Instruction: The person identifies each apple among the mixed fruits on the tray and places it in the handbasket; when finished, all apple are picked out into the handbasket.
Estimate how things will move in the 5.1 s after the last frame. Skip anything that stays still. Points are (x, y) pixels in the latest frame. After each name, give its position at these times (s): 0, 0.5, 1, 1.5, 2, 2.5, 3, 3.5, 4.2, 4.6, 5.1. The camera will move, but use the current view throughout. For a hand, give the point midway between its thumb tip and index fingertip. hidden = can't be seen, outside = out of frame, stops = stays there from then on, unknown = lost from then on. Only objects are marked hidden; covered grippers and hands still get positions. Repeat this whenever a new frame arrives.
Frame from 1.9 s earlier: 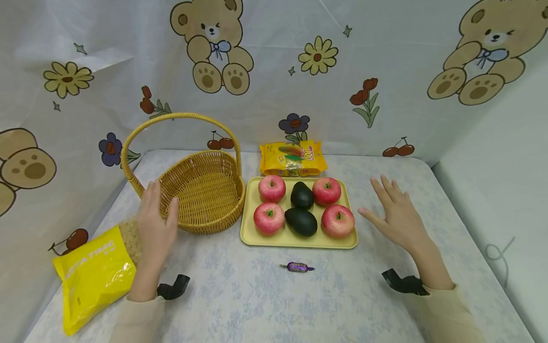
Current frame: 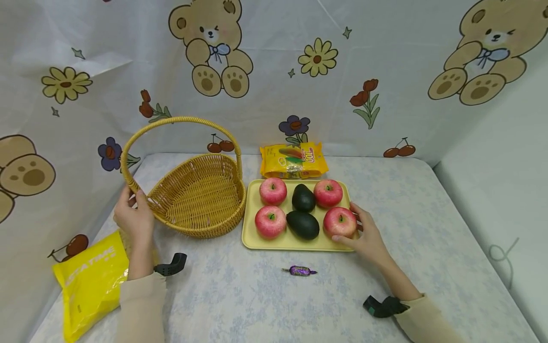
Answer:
red apple: (340, 224) (340, 223) (343, 217) (314, 199) (240, 195) (199, 191) (188, 189) stops
right hand: (347, 221) (345, 223) (349, 215) (318, 196) (244, 194) (202, 189) (190, 187) (189, 190) (190, 188) stops

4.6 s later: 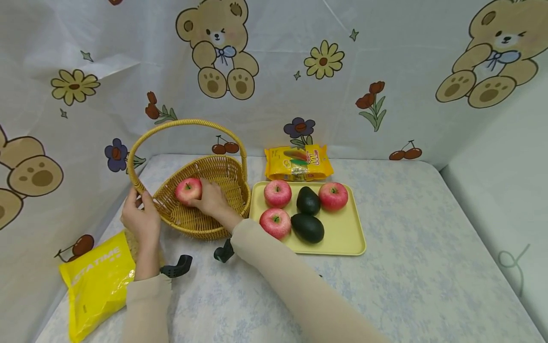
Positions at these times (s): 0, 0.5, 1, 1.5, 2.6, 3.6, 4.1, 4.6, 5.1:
right hand: (195, 190) (198, 187) (203, 187) (227, 193) (337, 177) (344, 187) (341, 191) stops

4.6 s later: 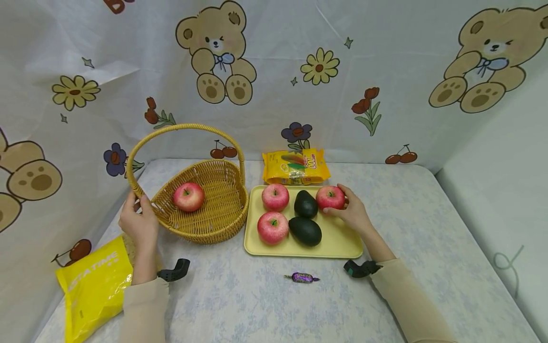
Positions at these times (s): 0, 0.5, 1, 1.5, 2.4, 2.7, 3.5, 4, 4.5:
red apple: (330, 199) (330, 199) (327, 192) (296, 188) (203, 199) (196, 205) (190, 214) stops
right hand: (336, 196) (336, 196) (333, 188) (299, 185) (206, 198) (197, 205) (192, 213) stops

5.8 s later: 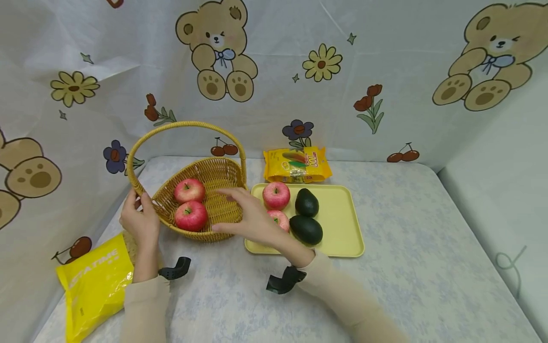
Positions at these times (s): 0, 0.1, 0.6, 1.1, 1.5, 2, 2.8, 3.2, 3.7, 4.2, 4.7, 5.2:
red apple: (277, 223) (277, 223) (277, 223) (277, 223) (277, 223) (277, 223) (277, 223) (273, 227) (273, 227) (271, 225) (257, 223) (226, 205)
right hand: (217, 209) (228, 207) (276, 198) (282, 203) (281, 209) (279, 216) (275, 223) (275, 225) (275, 226) (273, 224) (259, 222) (226, 202)

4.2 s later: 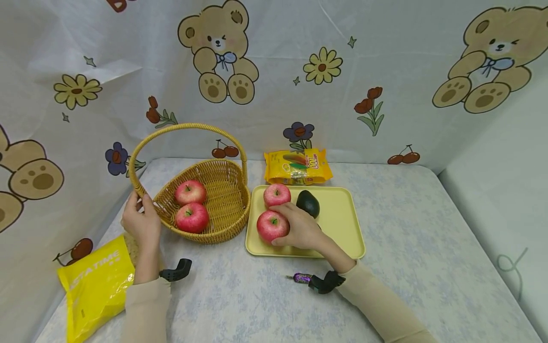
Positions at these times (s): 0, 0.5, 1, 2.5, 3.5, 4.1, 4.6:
red apple: (272, 227) (258, 224) (227, 206) (216, 184) stops
right hand: (274, 226) (260, 224) (227, 204) (218, 181) (219, 186) (218, 181) (214, 190)

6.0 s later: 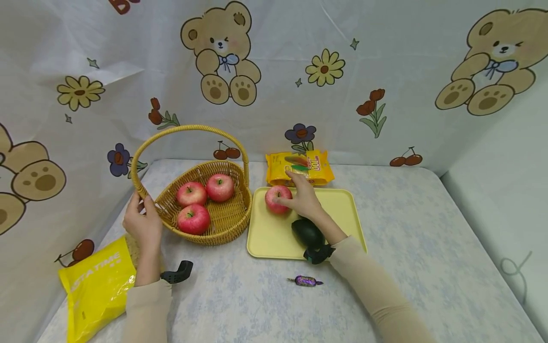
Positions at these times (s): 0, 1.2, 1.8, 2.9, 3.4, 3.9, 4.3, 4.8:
red apple: (278, 199) (278, 199) (277, 200) (279, 197) (280, 188) (270, 187) (250, 192) (231, 198)
right hand: (283, 185) (280, 194) (280, 197) (281, 197) (281, 186) (271, 184) (251, 189) (232, 196)

